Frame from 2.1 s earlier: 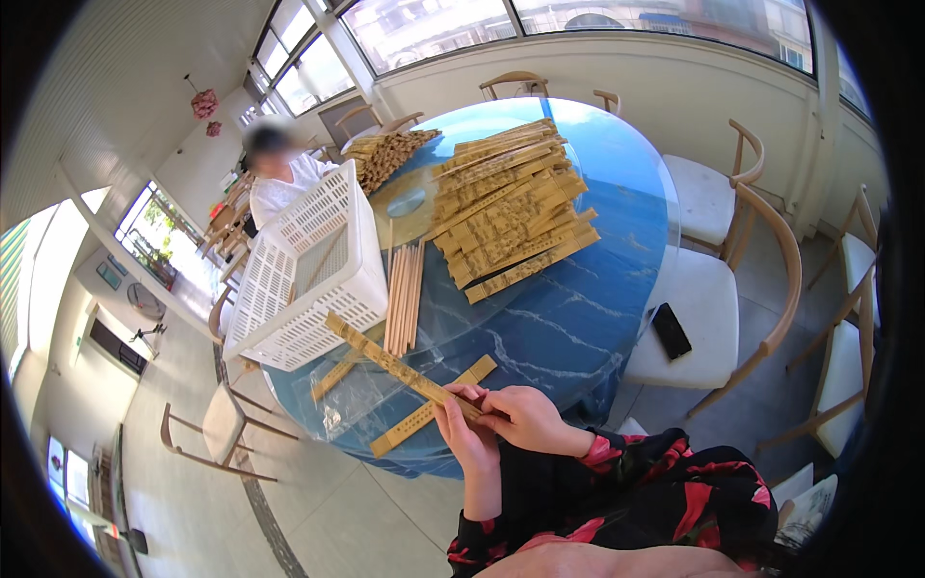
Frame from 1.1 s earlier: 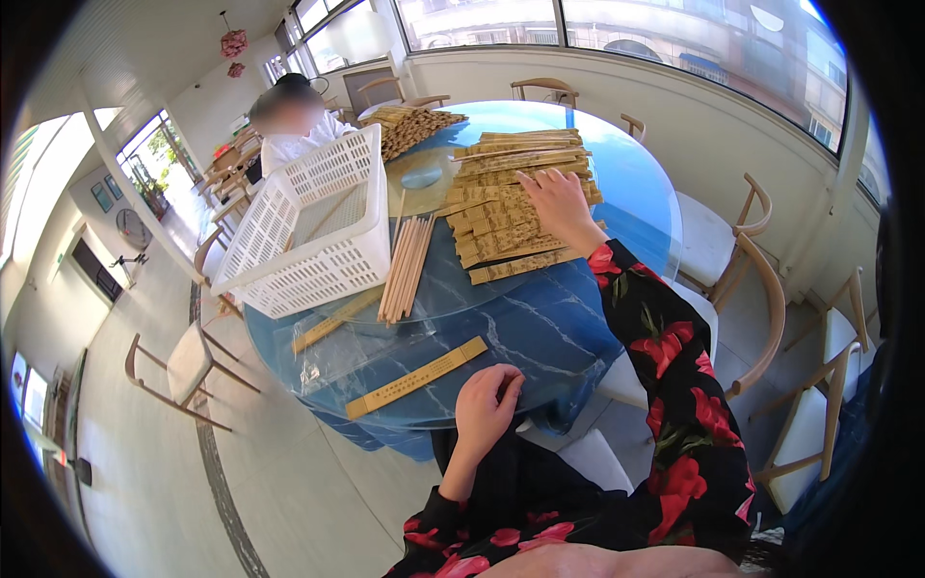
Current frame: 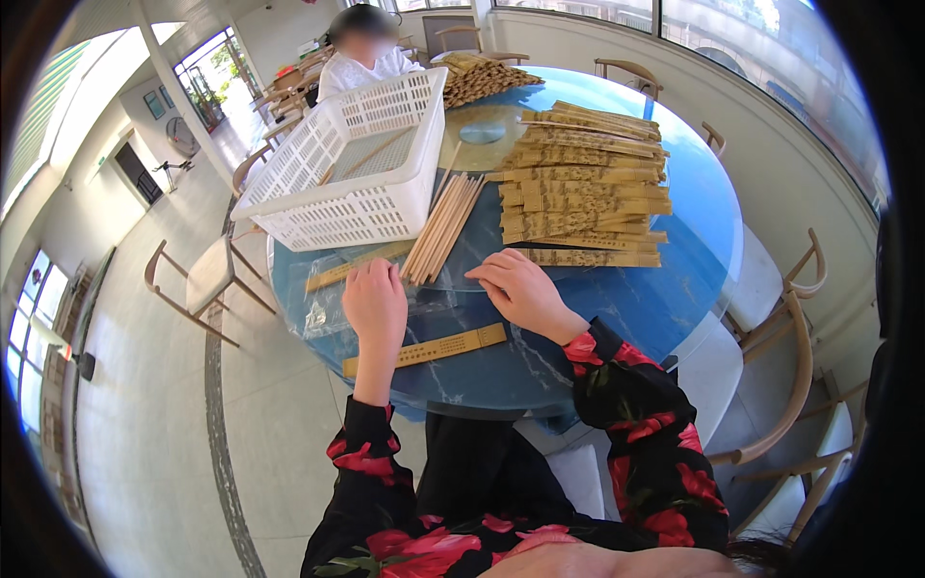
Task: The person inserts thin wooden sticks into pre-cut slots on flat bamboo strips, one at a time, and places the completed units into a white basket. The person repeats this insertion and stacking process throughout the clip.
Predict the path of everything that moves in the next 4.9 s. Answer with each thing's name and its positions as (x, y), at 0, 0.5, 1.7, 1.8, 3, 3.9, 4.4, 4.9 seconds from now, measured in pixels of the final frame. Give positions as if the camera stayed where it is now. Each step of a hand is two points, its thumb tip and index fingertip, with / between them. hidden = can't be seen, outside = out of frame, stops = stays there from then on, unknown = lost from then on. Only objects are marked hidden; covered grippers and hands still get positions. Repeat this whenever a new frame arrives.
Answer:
thin wooden chopstick: (425, 228) (406, 240) (459, 278) (459, 278) (459, 314) (461, 269) (462, 249) (454, 272)
printed tan paper chopstick sleeve: (426, 350) (426, 350) (436, 341) (436, 341) (446, 337) (456, 315) (373, 305) (397, 304)
left hand: (395, 268)/(388, 277) (387, 305)/(383, 312) (455, 342)/(453, 326) (455, 343)/(452, 326) (460, 345)/(454, 327) (450, 339)/(450, 326) (389, 305)/(371, 289) (432, 314)/(420, 291)
right hand: (487, 286)/(474, 278) (477, 290)/(468, 282) (494, 296)/(498, 299) (494, 298)/(497, 298) (494, 320)/(494, 312) (498, 288)/(502, 286) (489, 288)/(483, 296) (481, 315)/(479, 321)

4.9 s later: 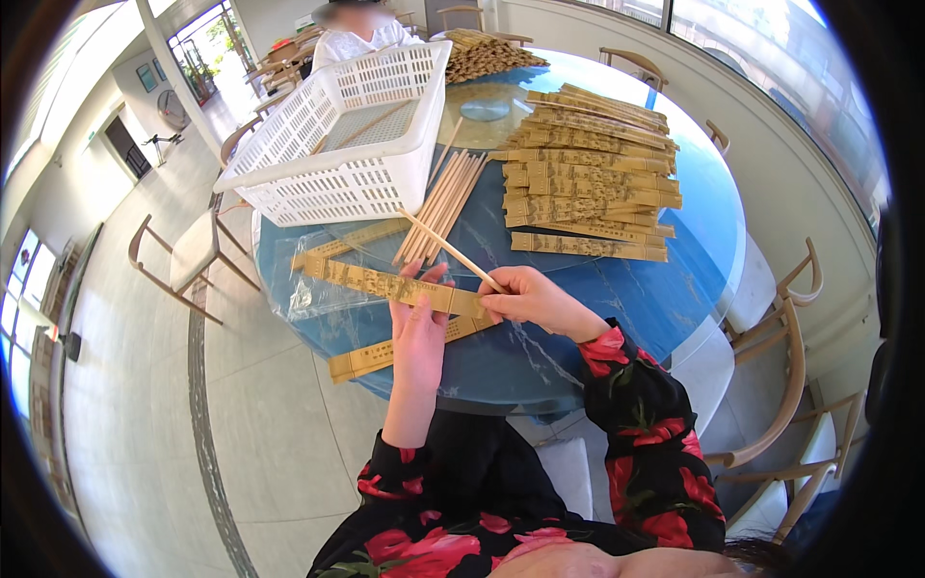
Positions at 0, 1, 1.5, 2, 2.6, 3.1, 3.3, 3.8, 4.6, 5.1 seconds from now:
thin wooden chopstick: (454, 253) (448, 280) (440, 300) (438, 297) (437, 299) (440, 295) (446, 270) (480, 296) (475, 307) (483, 301)
printed tan paper chopstick sleeve: (393, 286) (419, 318) (414, 337) (414, 335) (405, 334) (407, 335) (400, 332) (359, 327) (375, 336) (381, 305)
left hand: (428, 297)/(416, 272) (476, 330)/(470, 304) (480, 343)/(474, 319) (474, 342)/(468, 317) (473, 337)/(465, 315) (470, 335)/(461, 312) (456, 328)/(446, 306) (412, 316)/(399, 295) (431, 325)/(422, 289) (420, 311)/(418, 300)
right hand: (480, 300)/(478, 307) (484, 323)/(487, 327) (481, 335)/(482, 338) (482, 333)/(481, 335) (480, 330)/(483, 333) (480, 321)/(481, 320) (492, 291)/(482, 293) (516, 291)/(507, 296) (499, 302)/(496, 299) (492, 302)/(495, 299)

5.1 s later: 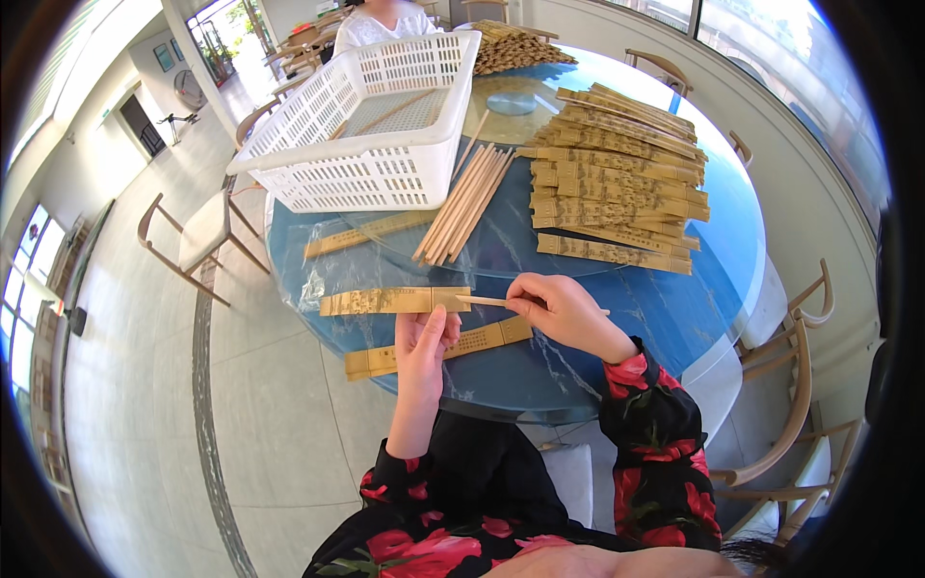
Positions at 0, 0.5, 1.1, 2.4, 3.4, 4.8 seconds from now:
thin wooden chopstick: (503, 302) (471, 312) (484, 307) hidden hidden hidden
thin wooden chopstick: hidden hidden hidden hidden (501, 197) (544, 249)
left hand: (437, 308)/(435, 297) (467, 321)/(468, 315) (452, 318)/(456, 315) (469, 323)/(469, 315) (417, 305)/(425, 289) unknown
right hand: (512, 304)/(514, 300) (500, 317)/(495, 295) (512, 305)/(497, 293) (501, 312)/(499, 324) (489, 279)/(476, 264) (639, 184)/(628, 197)

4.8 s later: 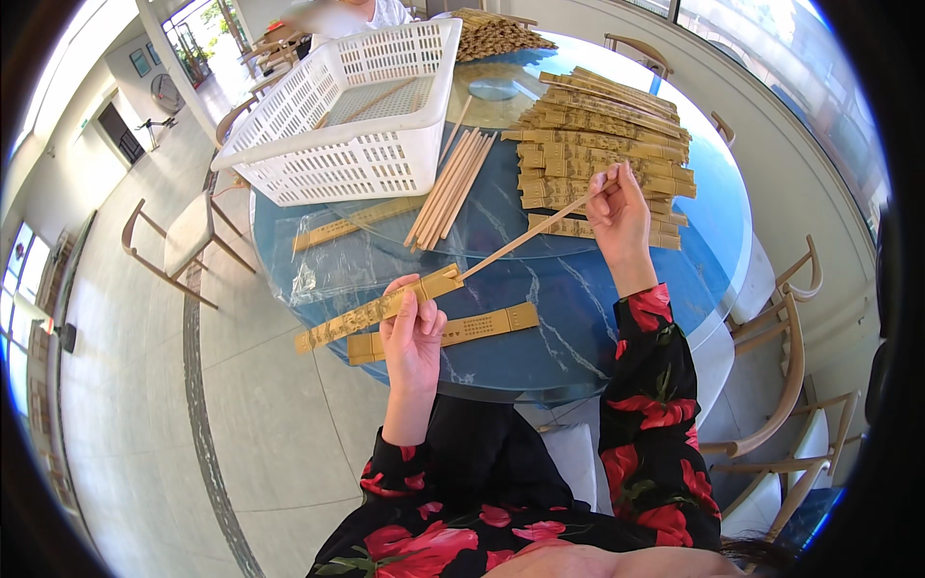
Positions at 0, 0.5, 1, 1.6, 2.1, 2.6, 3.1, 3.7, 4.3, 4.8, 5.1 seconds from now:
printed tan paper chopstick sleeve: hidden (378, 311) (375, 315) (383, 306) (392, 294) (456, 263) (461, 267) (455, 269) (464, 259) (497, 229) (596, 147)
thin wooden chopstick: (535, 230) (528, 228) (484, 257) (484, 277) (497, 250) (560, 210) hidden hidden hidden hidden hidden
right hand: (627, 163)/(616, 176) (603, 169)/(588, 184) (525, 221)/(504, 243) (494, 262)/(461, 279) (544, 216)/(526, 241) (608, 173)/(588, 195) (558, 205)/(508, 221) (546, 211)/(519, 229) (540, 202)/(510, 210) (534, 201)/(524, 218) (621, 114)/(609, 123)

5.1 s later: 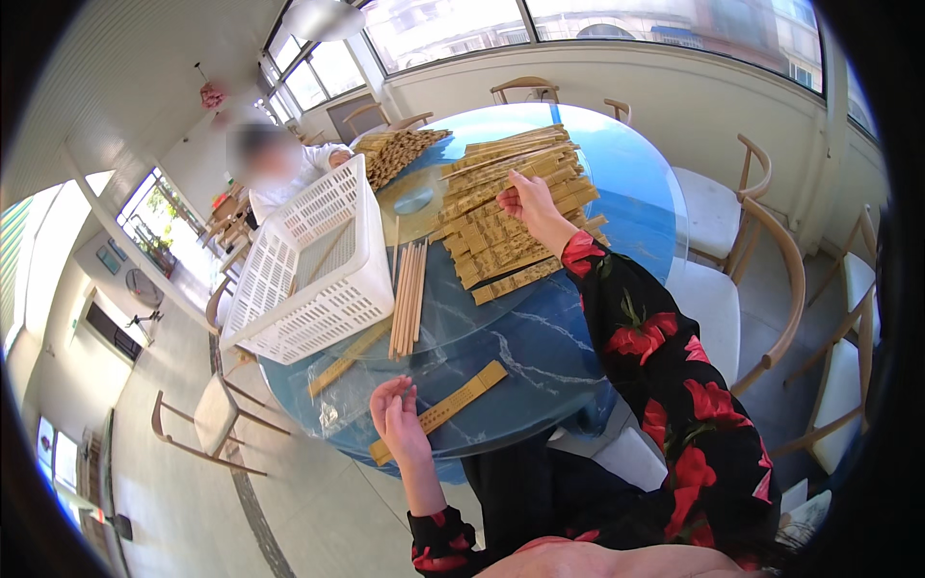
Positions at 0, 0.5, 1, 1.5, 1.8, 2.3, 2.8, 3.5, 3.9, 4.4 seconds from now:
printed tan paper chopstick sleeve: (441, 412) (441, 412) (441, 412) (451, 400) (456, 393) (438, 384) (390, 439) (399, 410) (409, 420) (412, 430)
left hand: (391, 404)/(386, 386) (397, 402)/(395, 386) (440, 403)/(433, 394) (462, 403)/(453, 391) (456, 398)/(451, 391) (437, 400)/(433, 394) (394, 417)/(386, 411) (433, 400)/(427, 390) (443, 401)/(440, 391) (460, 401)/(454, 389)
right hand: (502, 173)/(499, 185) (461, 283)/(453, 282) (449, 338)/(444, 339) (476, 384)/(469, 368) (488, 383)/(477, 371) (462, 347)/(457, 349) (454, 328)/(435, 324) (459, 393)/(461, 399) (463, 388)/(464, 399) (466, 395)/(469, 400)

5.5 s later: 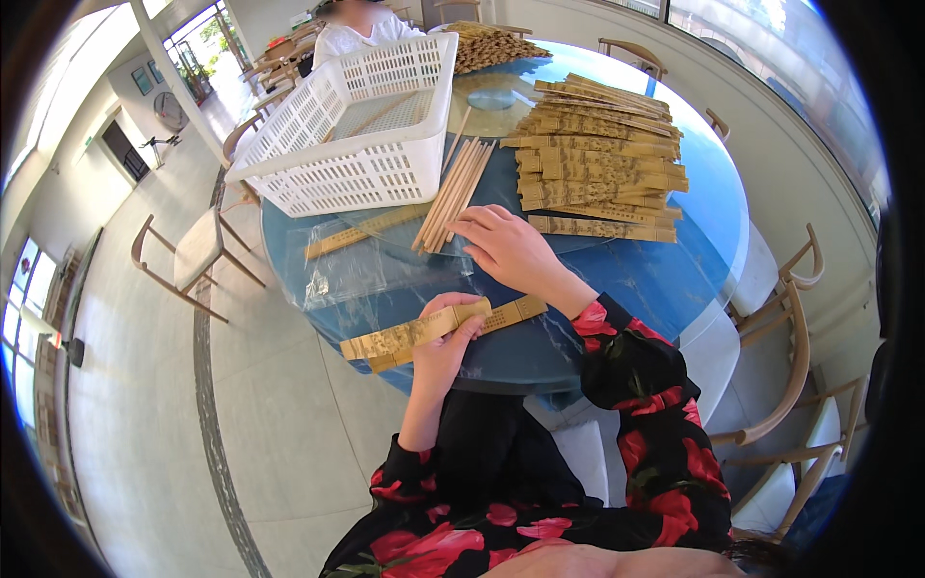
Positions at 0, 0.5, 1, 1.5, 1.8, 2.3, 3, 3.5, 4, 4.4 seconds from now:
printed tan paper chopstick sleeve: (416, 331) (415, 333) (406, 335) (406, 335) (403, 335) (403, 336) (406, 334) (405, 353) (415, 347) (415, 340)
thin wooden chopstick: (468, 191) (467, 195) (541, 232) (540, 244) (528, 251) (524, 234) (528, 246) (521, 265) (553, 284) (549, 308)
left hand: (479, 318)/(473, 299) (472, 319)/(467, 302) (453, 317)/(441, 298) (453, 318)/(443, 300) (453, 317)/(435, 291) (447, 314)/(423, 285) (449, 317)/(433, 296) (466, 318)/(455, 304) (481, 321)/(473, 304) (455, 315)/(456, 295)
right hand: (473, 249)/(451, 228) (461, 248)/(447, 235) (622, 174)/(611, 177) (620, 171)/(608, 173) (605, 175)/(595, 180) (608, 178)/(601, 179) (608, 178)/(602, 178) (580, 196)/(571, 199) (491, 323)/(482, 334) (484, 297)/(485, 295)

